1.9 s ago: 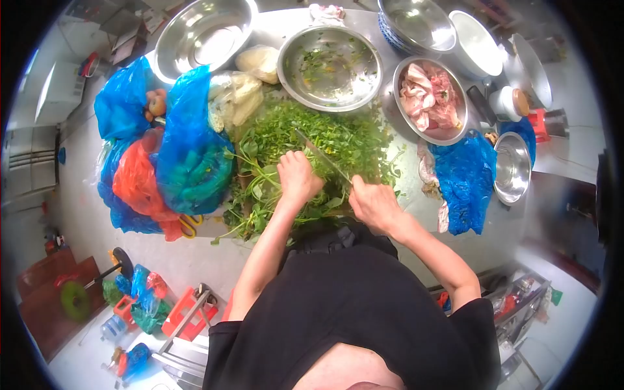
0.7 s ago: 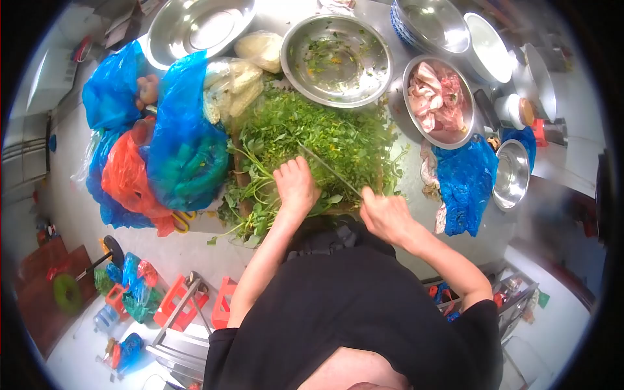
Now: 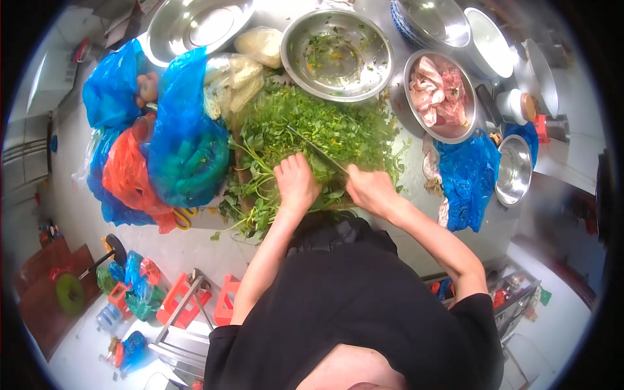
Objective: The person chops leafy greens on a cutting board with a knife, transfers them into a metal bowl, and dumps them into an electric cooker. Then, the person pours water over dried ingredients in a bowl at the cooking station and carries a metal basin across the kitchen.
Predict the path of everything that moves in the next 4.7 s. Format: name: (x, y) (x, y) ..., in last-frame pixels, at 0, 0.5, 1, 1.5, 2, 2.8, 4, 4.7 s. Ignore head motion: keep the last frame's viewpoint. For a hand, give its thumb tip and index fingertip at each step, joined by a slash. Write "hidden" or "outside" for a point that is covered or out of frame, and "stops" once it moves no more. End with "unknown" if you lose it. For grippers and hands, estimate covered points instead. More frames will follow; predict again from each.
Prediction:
kitchen knife: (323, 154) (309, 152) (334, 176) (333, 180) (304, 157) (326, 171) (304, 158) (309, 151)
left hand: (314, 183)/(302, 161) (314, 180)/(303, 161) (317, 181)/(297, 158) (311, 197)/(295, 171) (301, 188)/(296, 170) (301, 186)/(298, 172) (300, 189)/(295, 168) (302, 174)/(296, 158)
right hand: (350, 183)/(357, 179) (336, 178)/(342, 175) (359, 207)/(366, 205) (363, 205)/(369, 201) (334, 177)/(338, 174) (359, 196)/(362, 192) (327, 181)/(331, 177) (335, 181)/(339, 176)

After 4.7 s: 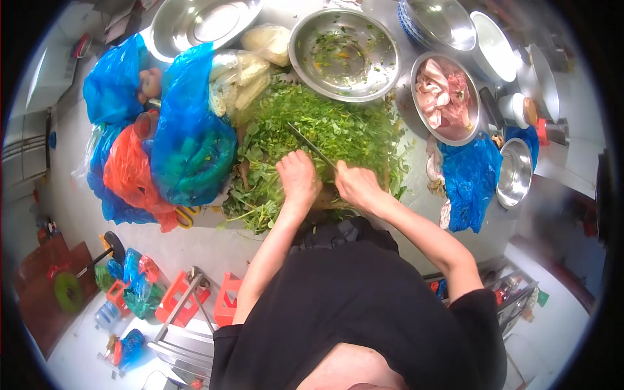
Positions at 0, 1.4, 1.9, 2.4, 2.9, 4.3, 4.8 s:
kitchen knife: (316, 150) (364, 148) (337, 160) (392, 170) (349, 183) (353, 165) (328, 161)
left hand: (308, 173)/(302, 157) (317, 187)/(296, 153) (284, 186)/(271, 159) (313, 178)/(305, 151) (318, 176)/(310, 162) (305, 177)/(300, 154) (311, 182)/(307, 169)
right hand: (341, 181)/(346, 176) (380, 184)/(387, 182) (378, 172)/(379, 171) (410, 198)/(416, 197) (370, 214)/(375, 211) (379, 198)/(381, 188) (361, 192)/(359, 181)

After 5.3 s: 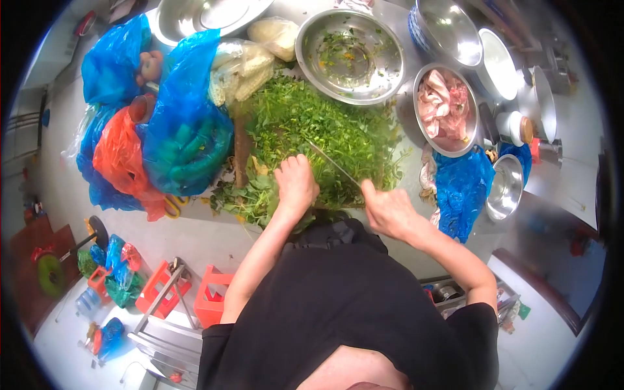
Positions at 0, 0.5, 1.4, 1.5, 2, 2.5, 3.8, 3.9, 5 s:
kitchen knife: (339, 168) (313, 153) (326, 171) (323, 177) (319, 170) (310, 160) (312, 178) (313, 175) (280, 158)
bunch of leafy greens: (291, 171) (288, 172) (290, 169) (290, 171) (286, 177) (285, 177) (281, 179) (279, 178) (278, 191)
left hand: (305, 179)/(302, 166) (304, 179)/(302, 166) (305, 178)/(299, 162) (305, 179)/(298, 164) (304, 194)/(296, 175) (296, 183)/(286, 159) (300, 191)/(287, 163) (296, 194)/(274, 154) (295, 182)/(286, 173)
right hand: (374, 205)/(372, 194) (343, 181)/(343, 173) (352, 205)/(355, 197) (349, 210)/(349, 200) (349, 203)/(347, 191) (333, 184)/(334, 177) (343, 207)/(342, 195) (346, 207)/(344, 194) (311, 182)/(310, 173)

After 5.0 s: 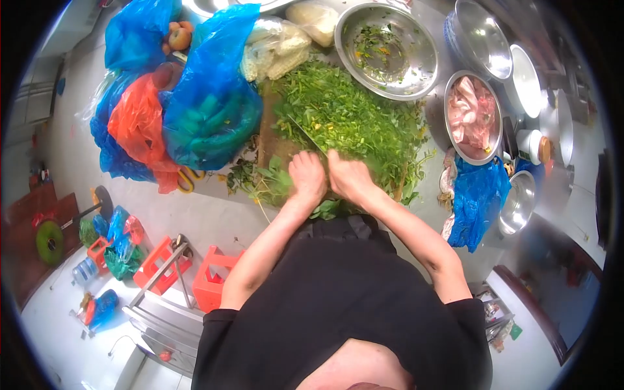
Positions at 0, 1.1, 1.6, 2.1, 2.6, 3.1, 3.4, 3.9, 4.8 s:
kitchen knife: (311, 140) (435, 190) (433, 194) (433, 194) (433, 194) (433, 194) (433, 194) (429, 180) (432, 175)
bunch of leafy greens: (300, 175) (252, 185) (250, 188) (326, 212) (340, 214) (326, 148) (319, 149) (317, 144) (322, 143)
left hand: (318, 169)/(311, 159) (252, 180)/(235, 169) (250, 186)/(241, 178) (320, 203)/(309, 197) (341, 209)/(339, 198) (322, 141)/(325, 121) (325, 157)/(327, 139) (324, 149)/(321, 131) (326, 150)/(324, 133)
right hand: (337, 170)/(337, 161) (441, 216)/(447, 201) (390, 218)/(389, 209) (353, 220)/(351, 202) (347, 215)/(338, 195) (343, 163)/(343, 151) (437, 195)/(442, 177) (435, 208)/(447, 185) (443, 201)/(446, 189)

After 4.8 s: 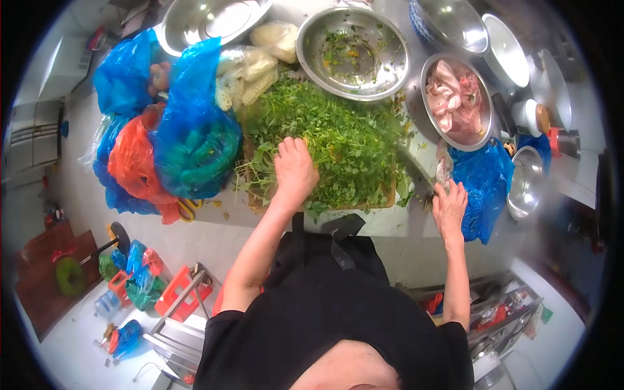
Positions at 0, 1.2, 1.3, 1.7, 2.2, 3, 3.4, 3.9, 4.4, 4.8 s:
kitchen knife: (422, 171) (317, 146) (318, 147) (319, 148) (316, 159) (338, 139) (321, 155) (297, 139) (318, 170) (304, 151)
bunch of leafy greens: (300, 158) (296, 145) (298, 146) (292, 152) (300, 158) (308, 157) (304, 158) (298, 159) stops
left hand: (307, 164)/(301, 148) (277, 101)/(266, 107) (284, 100)/(273, 103) (300, 155)/(293, 141) (298, 171)/(294, 151) (319, 173)/(309, 154) (316, 176)/(301, 150) (302, 171)/(303, 162) stops
right hand: (439, 196)/(440, 182) (330, 187)/(335, 185) (330, 187)/(336, 185) (333, 186)/(339, 183) (342, 194)/(346, 190) (354, 180)/(361, 179) (345, 187)/(350, 185) (324, 169)/(328, 164) (354, 197)/(356, 194) (334, 177)/(339, 173)

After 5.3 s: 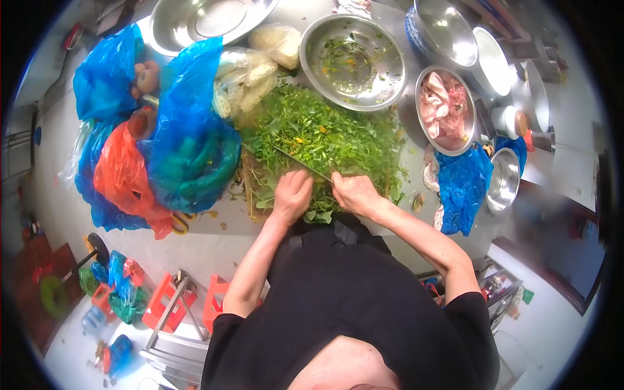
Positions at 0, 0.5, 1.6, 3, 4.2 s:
kitchen knife: (308, 166) (303, 173) (312, 163) (299, 159) (339, 153)
bunch of leafy greens: (304, 174) (302, 177) (302, 177) (305, 157) (309, 158)
left hand: (309, 187)/(313, 179) (304, 187)/(307, 182) (316, 206)/(302, 186) (296, 177)/(287, 160) (308, 176)/(301, 154)
right hand: (336, 187)/(340, 184) (338, 195)/(339, 190) (339, 186)/(346, 182) (325, 186)/(328, 181) (359, 183)/(366, 181)

